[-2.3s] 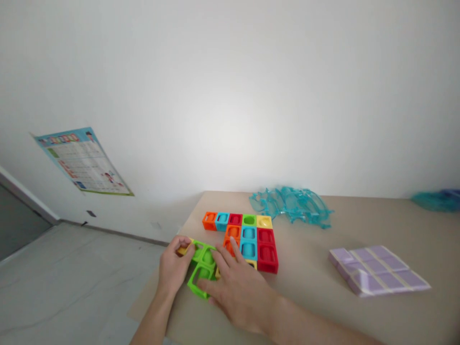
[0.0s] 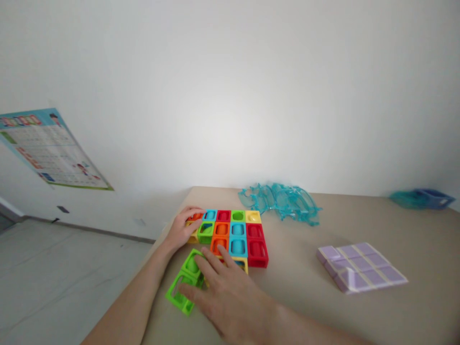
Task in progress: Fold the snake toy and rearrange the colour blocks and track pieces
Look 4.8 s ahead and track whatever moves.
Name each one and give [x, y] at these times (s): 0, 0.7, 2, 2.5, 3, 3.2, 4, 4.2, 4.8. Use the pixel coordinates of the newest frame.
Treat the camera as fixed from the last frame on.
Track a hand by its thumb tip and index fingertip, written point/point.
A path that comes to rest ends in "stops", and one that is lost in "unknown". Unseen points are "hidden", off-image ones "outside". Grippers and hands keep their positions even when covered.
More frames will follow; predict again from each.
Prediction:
left hand: [202, 219]/[207, 213] [259, 293]/[249, 250] [239, 286]/[247, 264] [239, 292]/[245, 273] [249, 272]/[254, 260] [242, 268]/[251, 258] [241, 277]/[249, 263] [240, 282]/[248, 268] [240, 282]/[248, 268]
right hand: [203, 315]/[181, 288] [230, 230]/[216, 225] [216, 227]/[206, 225] stops

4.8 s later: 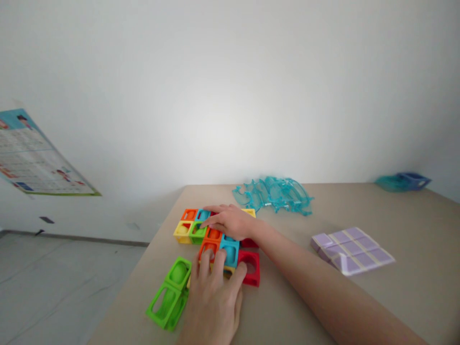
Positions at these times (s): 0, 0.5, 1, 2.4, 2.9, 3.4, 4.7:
green cube block: [165, 306] [150, 313] [126, 301] [135, 292] [124, 295] [122, 296] [233, 288]
left hand: [238, 278]/[245, 264] [220, 289]/[230, 273] [193, 267]/[203, 254] [198, 257]/[190, 241] [191, 262]/[172, 247] [191, 261]/[169, 248] [227, 221]/[231, 223]
right hand: [210, 225]/[199, 225] [211, 224]/[201, 226] [211, 224]/[201, 226] [213, 226]/[204, 224] [194, 243]/[203, 219] [189, 242]/[184, 232] [267, 253]/[258, 254]

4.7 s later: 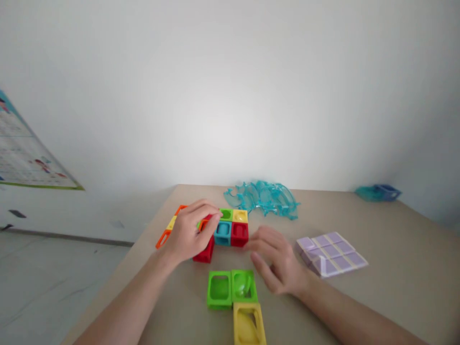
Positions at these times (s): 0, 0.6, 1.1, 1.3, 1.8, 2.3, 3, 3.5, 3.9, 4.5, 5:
green cube block: [219, 289] [219, 289] [216, 290] [215, 289] [227, 317] [224, 293] [221, 274] [227, 280] [260, 271] [237, 276] [186, 278]
yellow cube block: hidden [251, 340] [272, 327] [272, 327] [263, 273] [257, 257] [258, 256] [263, 245] [258, 247] [255, 276] [206, 280]
left hand: [216, 222]/[221, 224] [215, 227]/[221, 221] [214, 227]/[220, 224] [214, 226]/[220, 224] [216, 228]/[221, 223] [218, 229]/[221, 223] [220, 243]/[236, 245] [223, 244]/[232, 245] [223, 244]/[235, 244] [228, 254]/[236, 242] [222, 239]/[234, 238]
right hand: [254, 255]/[245, 255] [245, 270]/[245, 270] [244, 288]/[235, 273] [251, 321]/[237, 264] [252, 295]/[240, 264] [244, 270]/[245, 250] [244, 261]/[238, 239] [228, 315]/[237, 290] [253, 288]/[265, 281] [236, 293]/[243, 272] [215, 303]/[197, 282]

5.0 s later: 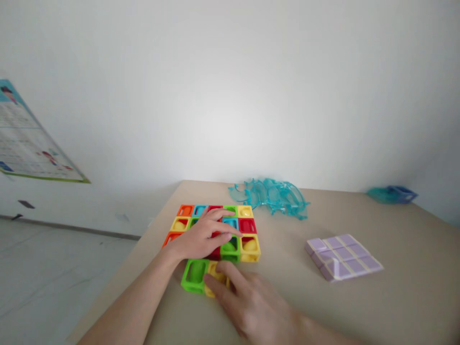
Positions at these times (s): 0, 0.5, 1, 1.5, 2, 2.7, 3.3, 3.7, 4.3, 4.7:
purple and white snake puzzle toy: [344, 257] [344, 257] [344, 257] [344, 257] [344, 257] [344, 257] [344, 257] [344, 257] [332, 256] [253, 241]
grid of multicoloured blocks: [213, 230] [213, 230] [210, 230] [195, 228] [186, 218] [198, 196] [199, 191] [204, 186] stops
green cube block: [195, 275] [185, 273] [173, 271] [153, 268] [145, 261] hidden hidden hidden [186, 203] [186, 203]
yellow cube block: [215, 278] [206, 274] [195, 271] [175, 270] [166, 257] [188, 228] [194, 208] [196, 207] [198, 205] [201, 204]
left hand: [231, 236]/[243, 236] [227, 239]/[243, 237] [219, 255]/[233, 234] [199, 253]/[215, 233] [190, 235]/[205, 220] [191, 214]/[177, 203] [200, 204]/[196, 196] [205, 196]/[201, 191] [222, 210]/[226, 195] [249, 239]/[256, 228]
right hand: [225, 302]/[206, 279] [230, 306]/[202, 271] [239, 293]/[219, 275] [245, 230]/[232, 203] [243, 213]/[239, 209] [246, 213]/[240, 205] [246, 213]/[241, 203] [250, 210]/[245, 199] [344, 256]/[330, 242] [249, 241]/[259, 233]

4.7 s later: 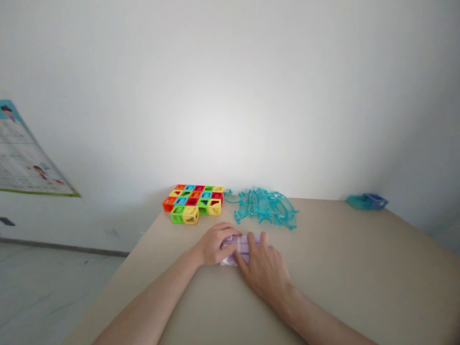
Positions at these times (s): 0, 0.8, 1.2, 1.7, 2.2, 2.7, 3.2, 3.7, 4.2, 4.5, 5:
purple and white snake puzzle toy: [240, 249] [238, 278] [246, 271] [242, 270] [235, 284] [224, 283] [221, 290] [223, 282] [238, 264] [246, 254] [241, 241]
left hand: [236, 247]/[243, 237] [242, 251]/[240, 241] [238, 241]/[238, 231] [233, 235]/[242, 226] [239, 237]/[251, 237] [234, 231]/[248, 256] [238, 239]/[251, 253] [238, 234]/[254, 256] [233, 233]/[248, 235] [249, 263]/[249, 242] [233, 230]/[231, 245]
right hand: [237, 250]/[246, 242] [242, 250]/[239, 240] [255, 237]/[252, 236] [244, 245]/[251, 254] [245, 250]/[250, 268] [243, 266]/[251, 273] [239, 278]/[250, 285] [242, 283]/[248, 283] unknown

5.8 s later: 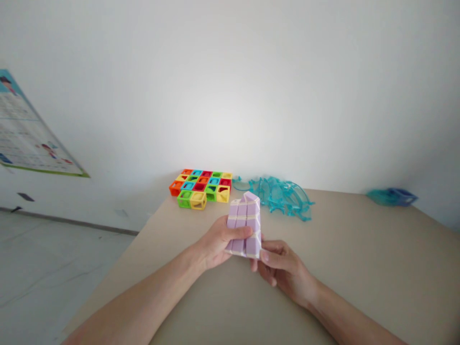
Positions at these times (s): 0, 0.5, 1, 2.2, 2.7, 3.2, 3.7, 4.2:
purple and white snake puzzle toy: [244, 226] [239, 225] [236, 221] [248, 274] [237, 279] [228, 282] [227, 269] [231, 269]
left hand: [254, 231]/[257, 231] [250, 220]/[243, 215] [245, 216]/[237, 211] [258, 237]/[260, 235] [251, 248]/[258, 253] [259, 248]/[238, 258] [250, 241]/[242, 252] [255, 252]/[243, 270]
right hand: [260, 253]/[255, 270] [254, 244]/[255, 241] [257, 238]/[261, 237] [256, 242]/[252, 260] [266, 261]/[261, 284] [253, 259]/[262, 276] [261, 254]/[258, 248] [263, 260]/[255, 258]

